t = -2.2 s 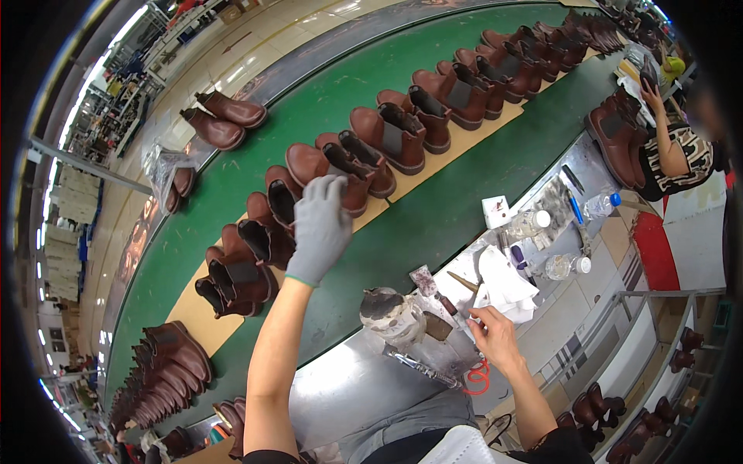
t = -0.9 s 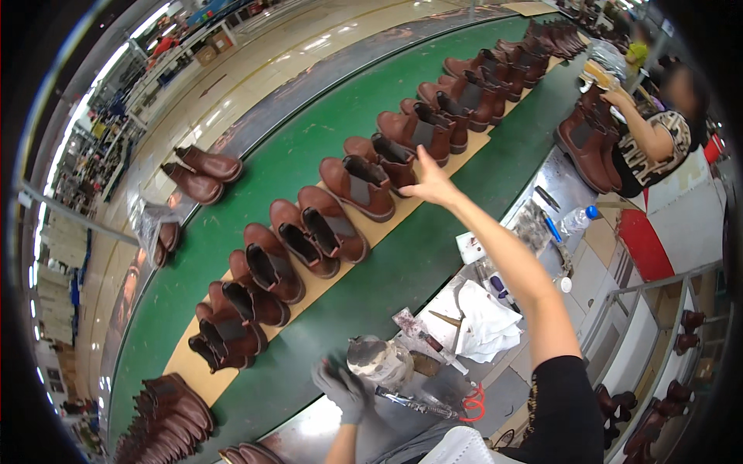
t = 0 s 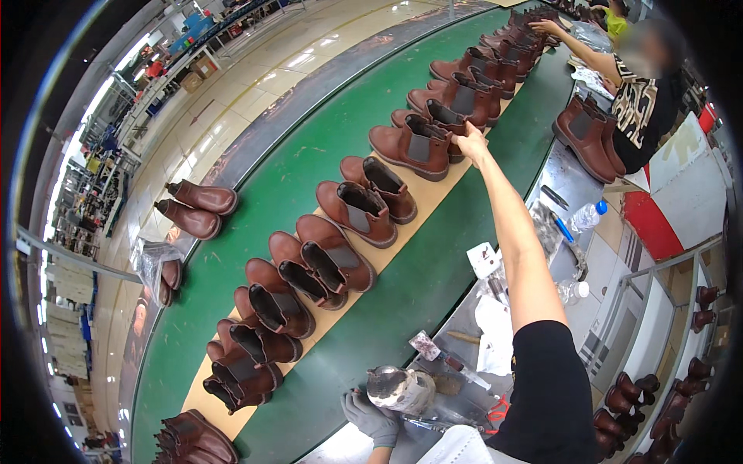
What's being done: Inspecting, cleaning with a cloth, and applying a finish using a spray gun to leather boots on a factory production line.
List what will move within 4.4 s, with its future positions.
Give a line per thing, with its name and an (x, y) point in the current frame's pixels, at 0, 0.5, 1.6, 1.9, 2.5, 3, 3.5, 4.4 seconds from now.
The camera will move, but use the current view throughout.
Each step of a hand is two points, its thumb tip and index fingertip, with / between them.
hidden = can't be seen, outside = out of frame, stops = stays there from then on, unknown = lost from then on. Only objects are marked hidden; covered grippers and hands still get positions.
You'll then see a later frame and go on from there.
brown leather ankle boot: (232, 387) (232, 387) (203, 396) outside outside (379, 453) outside (327, 454)
brown leather ankle boot: (250, 365) (250, 365) (226, 378) (302, 453) (360, 446) (345, 416) outside (363, 439)
brown leather ankle boot: (442, 128) (450, 132) (442, 161) stops
left hand: (375, 404)/(345, 400) (371, 404)/(346, 399) (255, 399)/(231, 387) outside outside outside outside/(342, 460) (330, 463)/(339, 453)
right hand: (436, 145)/(442, 128) (464, 114)/(464, 105) (485, 386)/(469, 379) (411, 451)/(392, 438) (363, 434)/(377, 421) (427, 401)/(416, 402) (381, 457)/(370, 439) (465, 439)/(475, 427)

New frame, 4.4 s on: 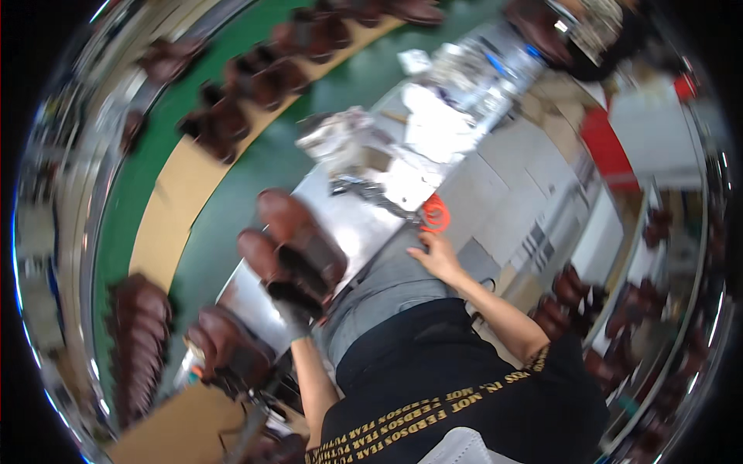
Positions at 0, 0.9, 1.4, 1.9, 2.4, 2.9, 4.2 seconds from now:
brown leather ankle boot: (265, 264) (249, 279) (268, 272) (281, 269) (283, 271) (290, 267) (244, 260)
brown leather ankle boot: (302, 241) (290, 251) (299, 239) (299, 236) (302, 232) (298, 227) (284, 274)
left hand: (268, 286)/(278, 274) (272, 278)/(286, 273) (264, 277)/(277, 266) (261, 288)/(281, 270) (254, 286)/(282, 266) (253, 296)/(284, 270) (272, 286)/(283, 277)
right hand: (410, 252)/(420, 242) (407, 265)/(411, 265) (417, 263)/(420, 262) (332, 222)/(339, 221) (299, 215)/(317, 208) (316, 202)/(319, 212) (296, 213)/(293, 223)

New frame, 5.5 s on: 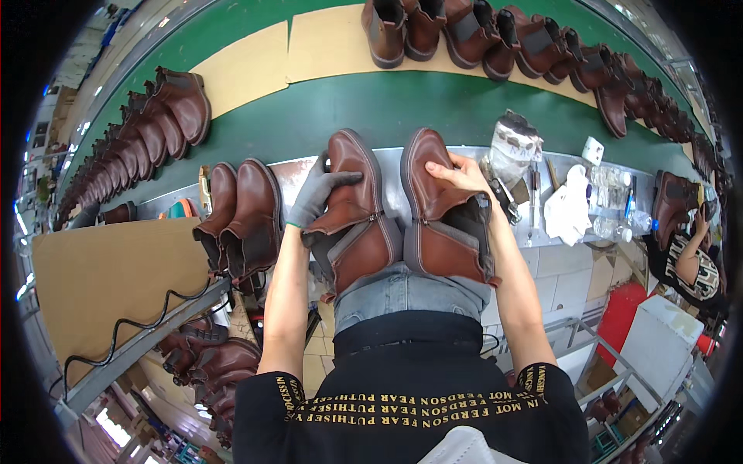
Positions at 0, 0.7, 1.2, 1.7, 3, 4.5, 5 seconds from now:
brown leather ankle boot: (443, 215) (458, 225) (468, 211) (420, 188) hidden hidden hidden
spray gun with wrapped cup: (510, 162) (510, 162) (510, 162) (510, 162) (447, 153) (480, 127) (524, 127)
left hand: (360, 177)/(336, 151) (347, 191)/(364, 181) (350, 178)/(352, 154) unknown
right hand: (428, 167)/(428, 164) (448, 171)/(428, 171) (460, 152)/(445, 141) (427, 177)/(450, 145) (446, 252)/(451, 200) (467, 204)/(477, 174) (485, 196)/(497, 176)

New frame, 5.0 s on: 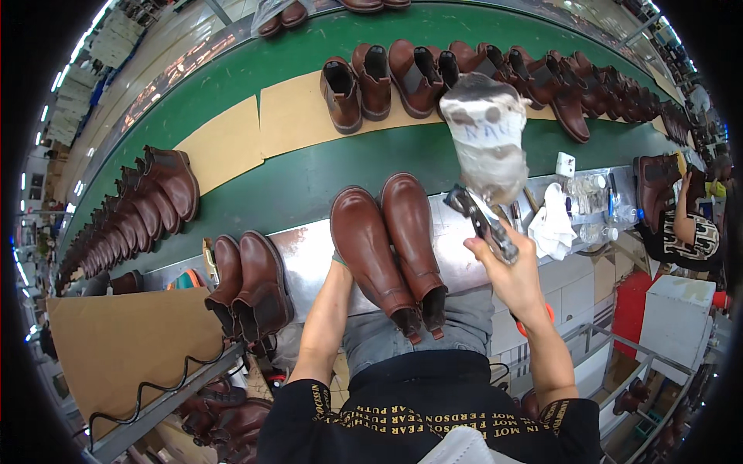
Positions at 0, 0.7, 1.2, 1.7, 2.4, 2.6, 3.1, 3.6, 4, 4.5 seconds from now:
brown leather ankle boot: hidden hidden hidden (373, 252) (361, 244) (362, 254) (347, 216) (340, 230) (341, 219) (347, 227)
brown leather ankle boot: hidden hidden hidden (412, 243) (409, 243) (409, 243) (394, 206) (389, 218) (389, 208) (397, 219)
spray gun with wrapped cup: (485, 174) (482, 179) (469, 204) (474, 206) (473, 204) (473, 204) (473, 204) (472, 200) (493, 201) (503, 202)
right hand: (462, 245)/(471, 222) (460, 237)/(465, 239) (464, 252)/(474, 241) (489, 271)/(492, 255) (436, 261)/(439, 242) (434, 243)/(423, 236) (434, 220)/(414, 221) (476, 239)/(494, 229) (477, 251)/(474, 241) (471, 298)/(476, 265)

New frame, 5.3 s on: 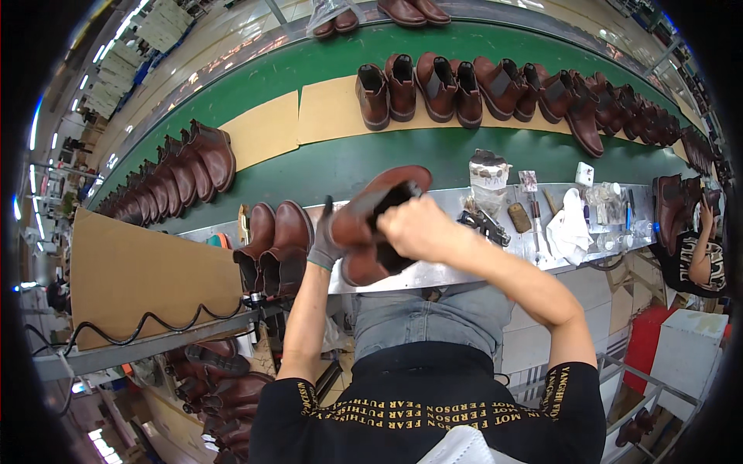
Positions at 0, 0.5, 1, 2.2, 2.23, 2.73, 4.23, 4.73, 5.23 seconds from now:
brown leather ankle boot: (377, 203) (413, 213) (404, 205) (407, 218) (401, 213) (401, 204) (268, 134) (250, 131) (243, 139)
brown leather ankle boot: (371, 264) (356, 217) (357, 216) (358, 207) (356, 207) (345, 218) (240, 136) (232, 152) (222, 147)
spray gun with wrapped cup: (485, 201) (485, 201) (484, 203) (432, 198) (427, 202) (470, 182) (522, 242) (520, 233) (515, 226)
left hand: (350, 203)/(377, 202) (382, 224)/(378, 206) (375, 206)/(376, 196) (362, 201)/(365, 184) (359, 200)/(362, 184) (353, 220)/(357, 205) (234, 132)/(241, 128) (243, 111)/(232, 106) (355, 99)/(358, 72)
right hand: (388, 240)/(395, 230) (407, 102)/(412, 98) (485, 251)/(489, 242) (430, 274)/(439, 238) (427, 277)/(435, 240) (441, 265)/(451, 223) (514, 282)/(517, 278) (508, 274)/(515, 269) (511, 266)/(512, 267)

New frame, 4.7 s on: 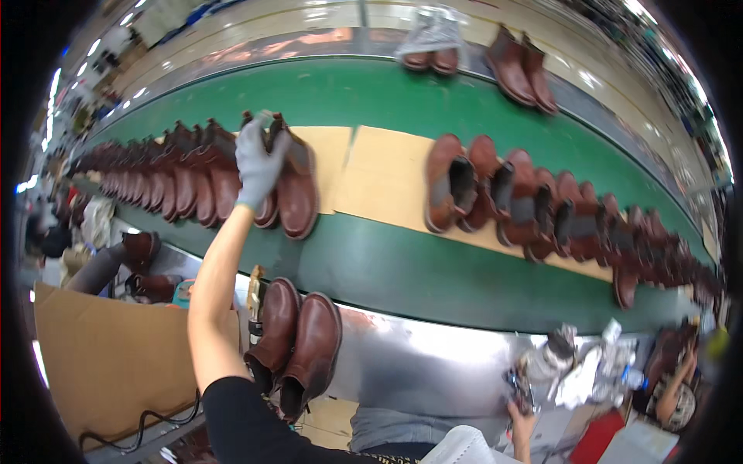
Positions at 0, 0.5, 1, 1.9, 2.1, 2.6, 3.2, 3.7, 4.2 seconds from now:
brown leather ankle boot: (295, 180) (285, 193) stops
brown leather ankle boot: (265, 203) (252, 190) stops
brown leather ankle boot: (447, 183) (442, 183) (426, 335) (464, 361) (428, 334) (387, 323) (411, 350) (404, 353) (385, 374)
brown leather ankle boot: (485, 183) (477, 187) (466, 345) (494, 332) (471, 366) (453, 369) (459, 358) (452, 359) (482, 389)
left hand: (291, 140)/(278, 126) (447, 205)/(465, 171) (440, 398)/(447, 393) (420, 358)/(444, 354) (401, 333)/(427, 338) (397, 342)/(388, 335) (400, 349)/(373, 341) (431, 339)/(405, 299) (419, 345)/(424, 320)
right hand: (510, 405)/(516, 400) (516, 400)/(515, 398) (515, 398)/(523, 373) (492, 382)/(480, 373) (510, 387)/(492, 372) (501, 384)/(485, 371) (486, 362)/(472, 356) (458, 347)/(491, 316) (496, 357)/(478, 352)

